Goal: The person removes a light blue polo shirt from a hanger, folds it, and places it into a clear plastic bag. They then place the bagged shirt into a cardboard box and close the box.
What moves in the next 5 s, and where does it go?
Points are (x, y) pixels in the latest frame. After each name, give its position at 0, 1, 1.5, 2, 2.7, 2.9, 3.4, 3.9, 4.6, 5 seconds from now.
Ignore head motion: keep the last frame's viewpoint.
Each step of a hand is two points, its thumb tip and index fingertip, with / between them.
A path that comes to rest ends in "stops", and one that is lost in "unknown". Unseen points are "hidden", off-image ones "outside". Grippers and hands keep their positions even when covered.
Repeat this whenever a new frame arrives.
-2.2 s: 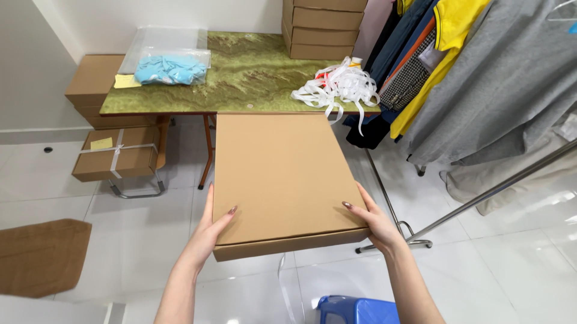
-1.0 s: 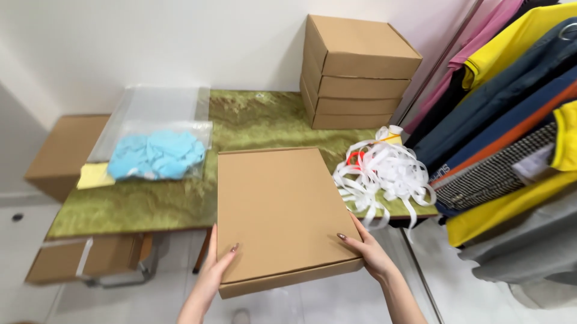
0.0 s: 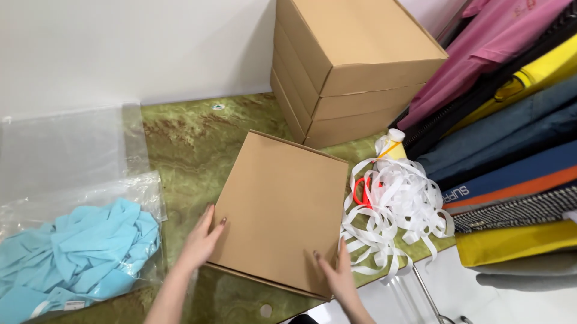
brown cardboard mailer box: (279, 214) (256, 198) (251, 197) (244, 192) (244, 194) (243, 192) (236, 173) (220, 132) (203, 86) (206, 94)
left hand: (224, 220)/(212, 204) (195, 221)/(179, 224) (200, 261)/(187, 269) (179, 252)/(172, 256) (184, 259)/(176, 290) (180, 261)/(174, 288) (144, 165)/(75, 130) (116, 93)/(107, 79) (102, 18)/(81, 6) (127, 106)/(97, 92)
right hand: (318, 256)/(343, 237) (316, 204)/(331, 198) (312, 208)/(323, 207) (312, 209)/(320, 200) (313, 224)/(328, 214) (321, 217)/(331, 205) (305, 141)/(331, 112) (274, 84)/(309, 49) (262, 15)/outside (242, 63)/(259, 26)

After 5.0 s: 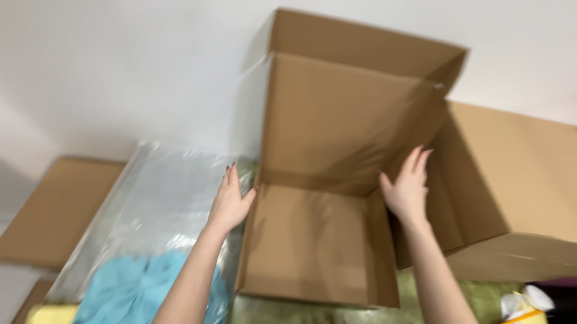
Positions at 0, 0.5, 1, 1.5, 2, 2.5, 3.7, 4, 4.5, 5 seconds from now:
brown cardboard mailer box: (325, 189) (325, 189) (325, 189) (325, 189) (325, 189) (325, 189) (325, 189) (325, 178) (320, 197) (326, 261)
light blue shirt in clear plastic bag: (144, 288) (144, 288) (154, 310) (124, 317) (294, 233) (308, 243) (313, 243) (313, 243) (313, 243) hidden
left hand: (255, 190)/(235, 166) outside outside outside (255, 277)/(258, 270) (292, 275)/(294, 290) (276, 132)/(248, 106) (263, 143)/(261, 146) (248, 184)/(248, 186) outside/(216, 287)
right hand: (382, 178)/(418, 149) (206, 246)/(203, 227) (187, 252)/(189, 259) (151, 255)/(165, 261) (334, 177)/(345, 189) (335, 200)/(339, 184) (394, 169)/(436, 141) (387, 169)/(428, 146) (405, 189)/(402, 204) outside/(470, 305)

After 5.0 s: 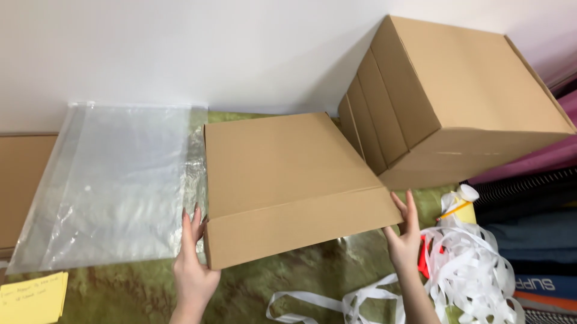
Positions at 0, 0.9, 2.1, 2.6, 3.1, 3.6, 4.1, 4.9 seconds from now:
brown cardboard mailer box: (290, 184) (284, 191) (282, 116) (283, 112) (279, 123) (272, 171) (269, 176) (270, 181)
left hand: (220, 249)/(183, 214) (236, 273)/(221, 233) (171, 86)/(173, 83) (183, 70)/(169, 67) (201, 127)/(158, 80) (205, 211)/(182, 195) (261, 204)/(250, 183) (223, 203)/(192, 196)
right hand: (382, 220)/(410, 192) (354, 251)/(364, 204) (387, 102)/(374, 85) (400, 79)/(387, 70) (361, 123)/(384, 89) (353, 199)/(371, 178) (280, 204)/(288, 182) (318, 195)/(332, 192)

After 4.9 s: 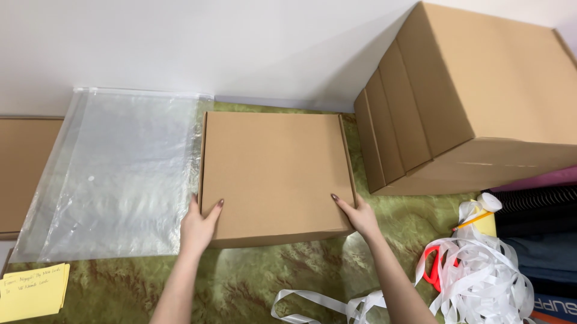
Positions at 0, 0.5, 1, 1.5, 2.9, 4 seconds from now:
brown cardboard mailer box: (276, 177) (277, 222) (288, 228) (319, 183) outside outside
left hand: (224, 201)/(192, 191) (198, 241)/(191, 220) unknown
right hand: (327, 198)/(341, 194) (356, 234)/(355, 215) (395, 245)/(390, 214) (552, 255)/(546, 194) outside (378, 201)/(385, 167)

